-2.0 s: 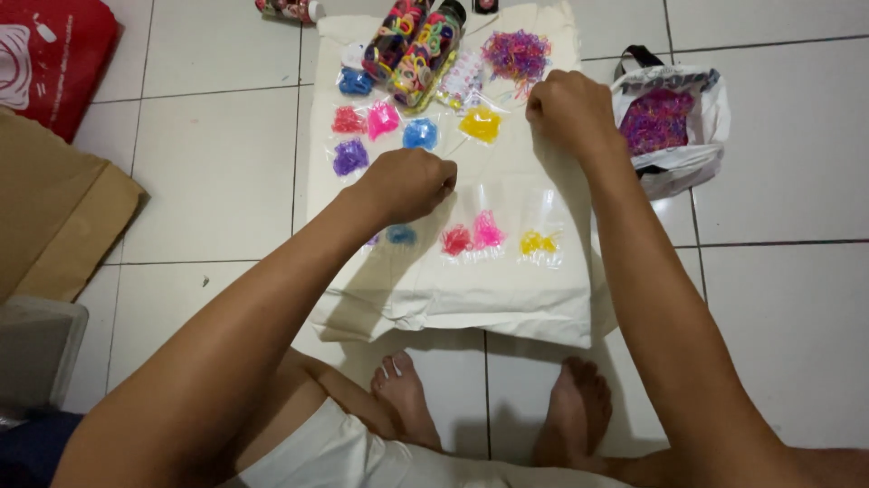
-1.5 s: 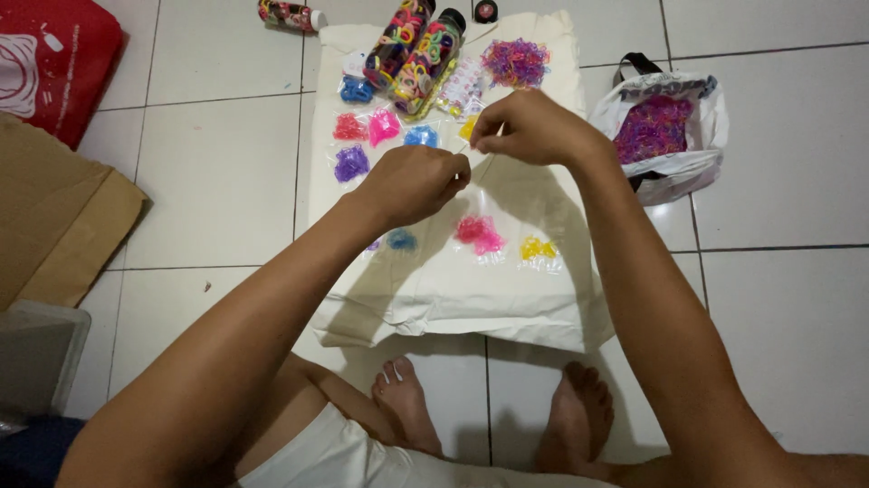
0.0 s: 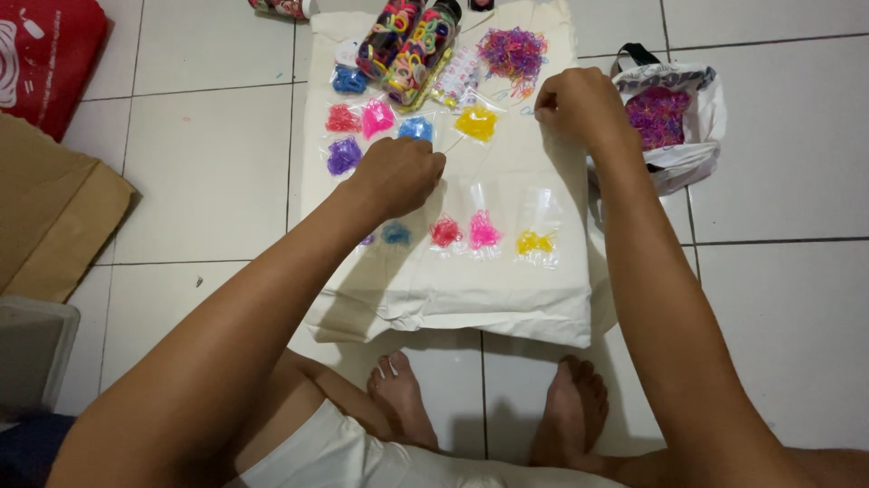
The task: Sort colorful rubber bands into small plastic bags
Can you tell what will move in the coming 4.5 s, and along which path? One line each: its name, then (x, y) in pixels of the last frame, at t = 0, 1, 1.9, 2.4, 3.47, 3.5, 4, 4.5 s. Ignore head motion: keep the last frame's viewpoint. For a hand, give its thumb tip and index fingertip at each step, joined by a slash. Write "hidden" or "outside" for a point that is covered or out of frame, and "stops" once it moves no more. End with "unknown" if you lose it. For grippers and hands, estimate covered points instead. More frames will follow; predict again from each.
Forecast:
small clear bag of light blue rubber bands: (395, 232) (395, 232) (395, 232) (395, 232) (388, 238) (388, 238) (401, 219) (397, 214)
left hand: (431, 176)/(424, 175) (420, 171)/(416, 171) (452, 172)/(455, 159) (373, 171)/(384, 155) (393, 196)/(398, 191) (393, 195)/(398, 190) (401, 176)/(400, 173) (411, 173)/(404, 169)
right hand: (548, 117)/(541, 104) (525, 91)/(520, 88) (540, 115)/(532, 101) (537, 110)/(537, 107) (535, 110)/(532, 105) (535, 110)/(533, 106) (432, 162)/(437, 164) (420, 172)/(430, 171)

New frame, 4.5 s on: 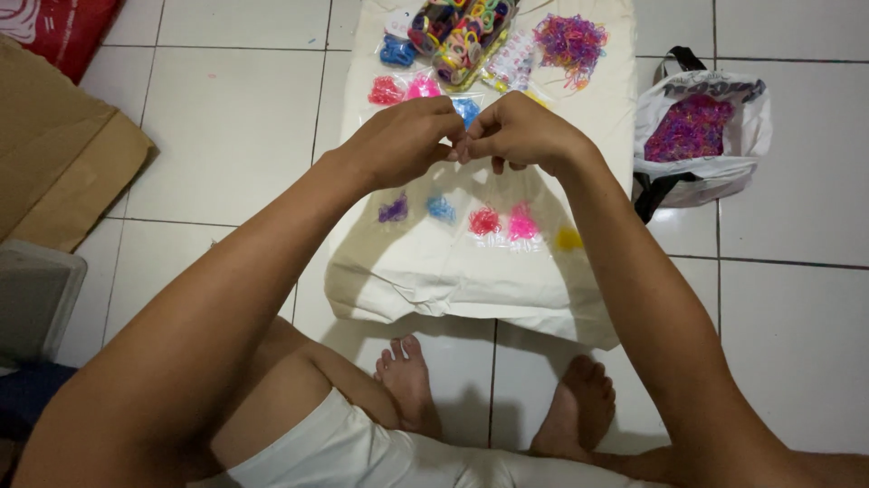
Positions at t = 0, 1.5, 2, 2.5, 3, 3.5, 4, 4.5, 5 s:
small clear bag of light blue rubber bands: (444, 197) (443, 203) (443, 205) (441, 210) stops
left hand: (452, 156)/(446, 151) (431, 176)/(431, 172) (425, 177)/(428, 168) (421, 179)/(425, 169) (419, 180)/(421, 172) (421, 182)/(421, 173) (422, 182)/(424, 172) stops
right hand: (461, 156)/(471, 156) (465, 170)/(457, 164) (600, 81)/(589, 63) (589, 92)/(587, 85) (591, 90)/(585, 88) (583, 94)/(581, 81) (600, 93)/(593, 79) (611, 85)/(603, 73) (596, 89)/(587, 73)

